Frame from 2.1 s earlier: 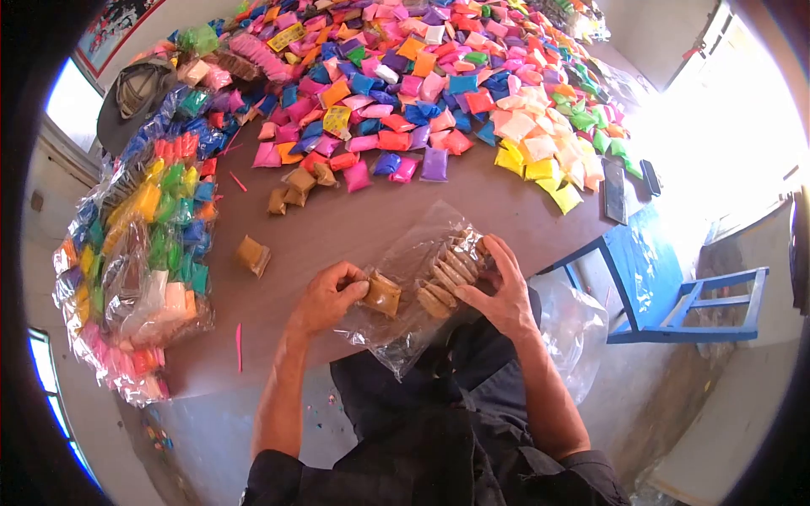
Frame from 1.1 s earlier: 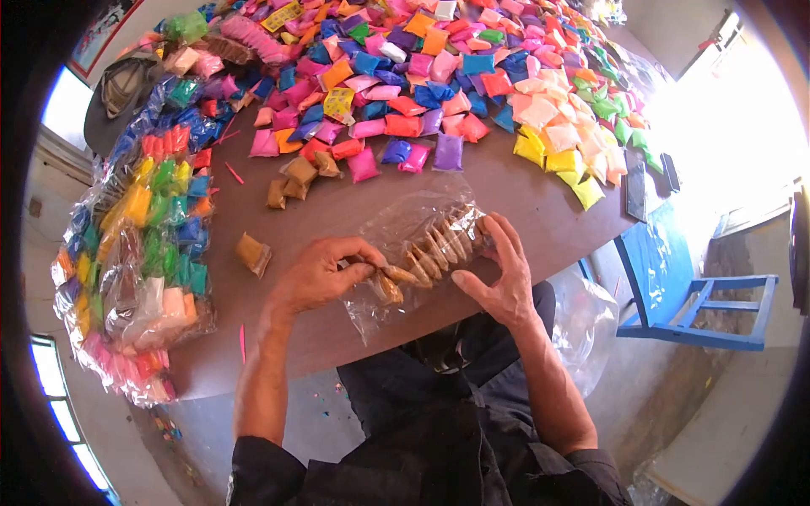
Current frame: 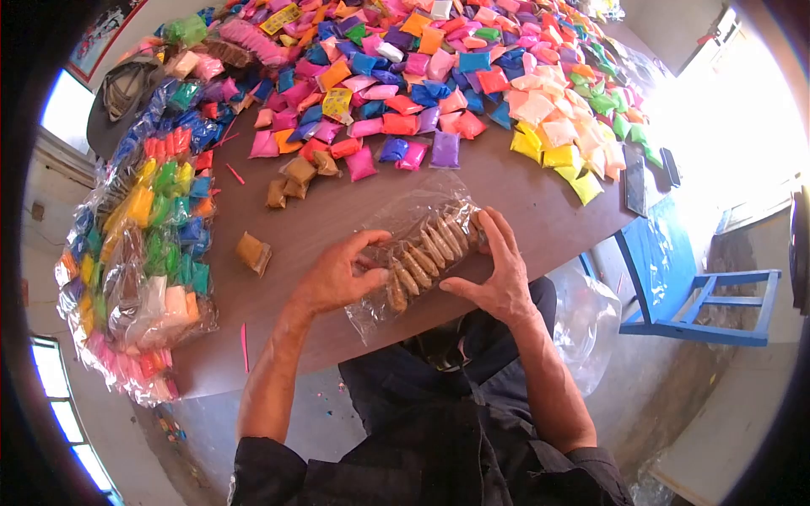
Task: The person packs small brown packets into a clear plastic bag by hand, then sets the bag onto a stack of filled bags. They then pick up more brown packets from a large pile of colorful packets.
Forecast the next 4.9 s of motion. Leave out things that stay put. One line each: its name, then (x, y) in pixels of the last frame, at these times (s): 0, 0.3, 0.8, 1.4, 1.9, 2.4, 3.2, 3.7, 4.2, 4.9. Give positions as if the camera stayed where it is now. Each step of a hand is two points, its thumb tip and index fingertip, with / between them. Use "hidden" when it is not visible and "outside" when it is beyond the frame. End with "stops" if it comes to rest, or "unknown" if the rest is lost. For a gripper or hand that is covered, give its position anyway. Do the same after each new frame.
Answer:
clear plastic bag of brown packets: (418, 257) (419, 258) (417, 261) (419, 262) (406, 261) (403, 262) (401, 264) (403, 264) (404, 264) (412, 253)
small brown packet: (253, 253) (253, 253) (253, 253) (253, 253) (256, 256) (260, 291) (271, 330) (259, 282) (263, 291) (251, 319)
small brown packet: hidden hidden hidden hidden hidden (268, 280) (265, 283) (271, 288) (269, 295) (260, 320)
left hand: (383, 274)/(388, 241) (394, 270)/(390, 252) (386, 271)/(387, 257) (398, 276)/(397, 256) (255, 239)/(242, 225) (259, 279)/(246, 268) (276, 335)/(262, 317) (259, 289)/(256, 269) (263, 302)/(266, 274) (255, 326)/(251, 313)
right hand: (446, 284)/(485, 212) (443, 287)/(482, 213) (442, 284)/(481, 216) (443, 283)/(480, 215) (443, 282)/(480, 215) (444, 282)/(480, 215) (444, 279)/(479, 216) (447, 278)/(480, 216) (450, 277)/(479, 216) (464, 259)/(481, 209)

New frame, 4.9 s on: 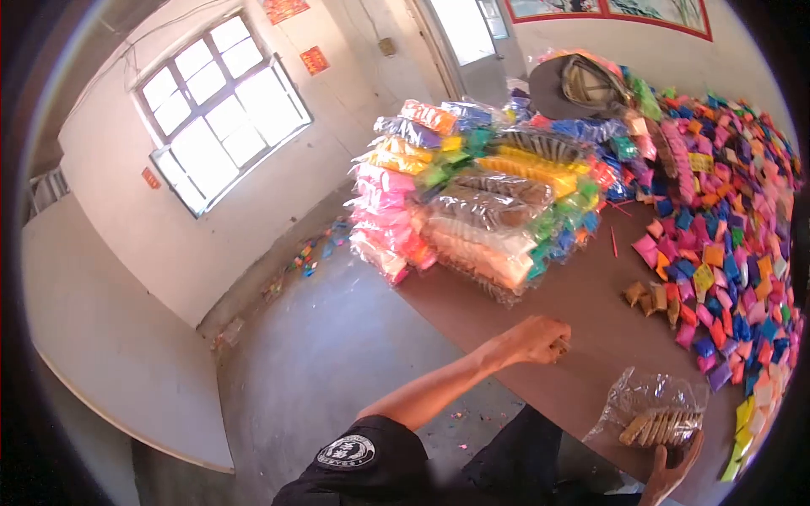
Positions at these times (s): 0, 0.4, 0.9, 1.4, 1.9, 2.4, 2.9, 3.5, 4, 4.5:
clear plastic bag of brown packets: (652, 415) (653, 420) (658, 422) (658, 424) (660, 424) (640, 420) stops
small brown packet: (561, 343) (621, 359) (644, 408) (630, 431) (628, 430) hidden hidden hidden hidden hidden
small brown packet: (561, 349) (611, 369) (633, 413) (619, 433) (618, 432) hidden hidden hidden hidden hidden
left hand: (554, 348)/(560, 339) (601, 362)/(612, 353) (630, 401)/(640, 402) (621, 415)/(629, 420) (627, 408)/(646, 401) (595, 436)/(599, 386) (602, 413)/(598, 399) (604, 412)/(602, 393) (592, 407)/(595, 366) (606, 438)/(622, 398)
right hand: (666, 447)/(701, 428) (658, 448)/(698, 431) (659, 446)/(702, 431) (658, 446)/(701, 431) (657, 447)/(701, 431) (677, 441)/(692, 436) (678, 440)/(679, 439) stops

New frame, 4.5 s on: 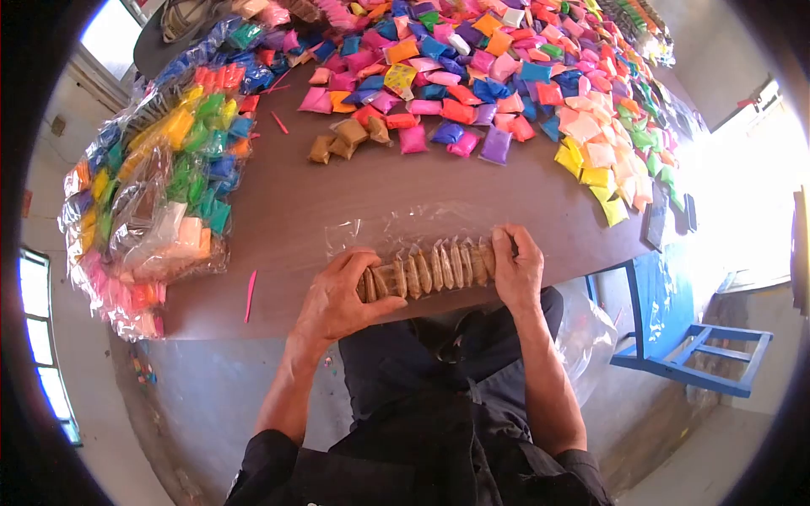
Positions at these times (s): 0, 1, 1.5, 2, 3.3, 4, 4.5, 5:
left hand: (399, 307)/(377, 257) (448, 306)/(446, 238) (466, 302)/(466, 240) (478, 301)/(484, 246) (370, 273)/(357, 250) (366, 267)/(356, 270) (367, 274)/(360, 246) (395, 275)/(392, 204)
right hand: (498, 231)/(499, 230) (498, 229)/(499, 228) (499, 228)/(499, 229) (503, 228)/(499, 227) (488, 238)/(496, 221) (492, 245)/(495, 242) (493, 252)/(487, 245) (493, 254)/(487, 249)

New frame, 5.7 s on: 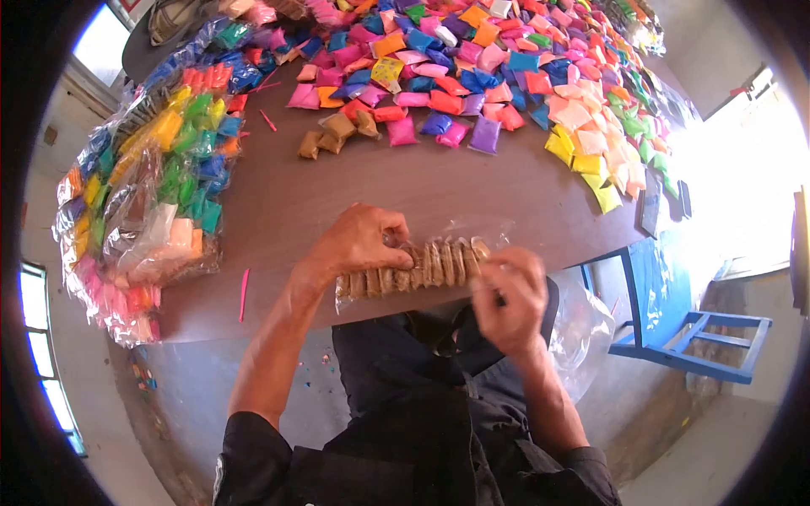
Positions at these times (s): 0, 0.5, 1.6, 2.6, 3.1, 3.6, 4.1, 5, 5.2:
clear plastic bag of brown packets: (418, 267) (421, 261) (424, 262) (419, 268) (426, 268) (429, 265) (430, 265) (408, 276) (406, 279)
left hand: (407, 263)/(399, 242) (400, 253)/(406, 231) (397, 283)/(408, 268) (405, 294)/(409, 275) (408, 294)/(412, 275) (402, 293)/(418, 268) (397, 291)/(424, 270) (388, 303)/(368, 284) (353, 298)/(330, 279)
right hand: (485, 276)/(488, 260) (414, 293)/(413, 260) (420, 291)/(420, 264) (489, 263)/(489, 236) (503, 236)/(499, 227) (507, 250)/(503, 244) (508, 268)/(501, 251) (468, 267)/(494, 259) (469, 267)/(494, 259)

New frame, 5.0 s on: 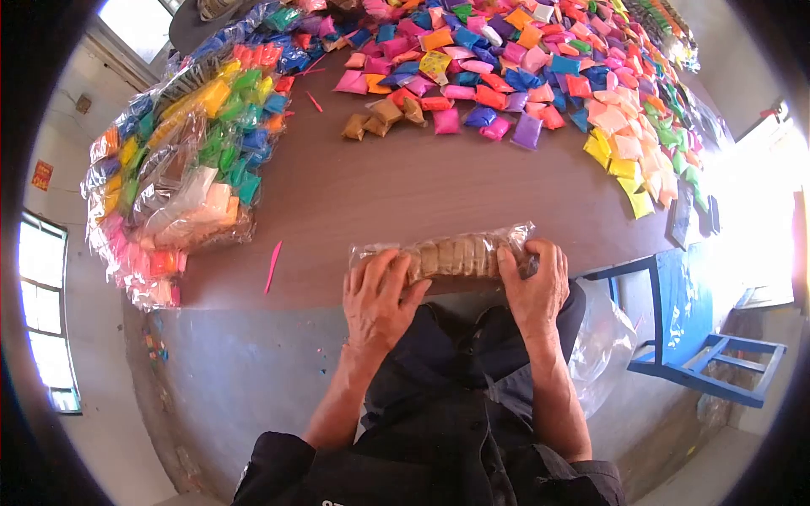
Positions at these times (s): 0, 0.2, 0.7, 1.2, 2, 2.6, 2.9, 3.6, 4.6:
clear plastic bag of brown packets: (445, 257) (443, 260) (444, 263) (454, 278) (469, 304) (447, 326) (396, 297) (195, 115) (183, 114)
left hand: (422, 282)/(405, 260) (388, 273)/(367, 252) (367, 267)/(367, 267) (379, 302)/(377, 291) (400, 323)/(405, 317) (363, 336)/(369, 326) (295, 319)/(301, 306) (133, 167)/(133, 142) (141, 132)/(143, 124)
right hand: (505, 254)/(530, 249) (506, 254)/(530, 249) (508, 254)/(531, 248) (519, 267)/(538, 254) (536, 283)/(546, 276) (525, 313)/(521, 299) (490, 288)/(488, 264) (234, 65)/(218, 51) (212, 85)/(197, 77)

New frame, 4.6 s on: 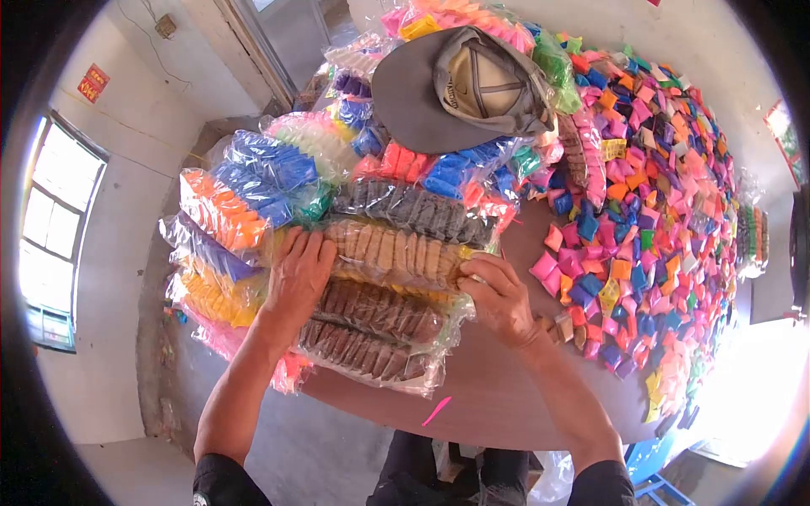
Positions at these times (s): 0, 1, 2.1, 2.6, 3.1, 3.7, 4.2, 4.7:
clear plastic bag of brown packets: (390, 256) (394, 254) (404, 270) (430, 278) stops
left hand: (320, 259)/(324, 248) (341, 275)/(326, 244) (485, 328)/(485, 294) (506, 439)/(508, 425) (492, 442)/(488, 434) (496, 437)/(493, 432) (490, 438)/(483, 434) (516, 416)/(508, 412)
right hand: (475, 295)/(464, 281) (546, 427)/(546, 420) (583, 488)/(580, 483) outside outside (584, 495)/(575, 494) (589, 493)/(580, 491) outside

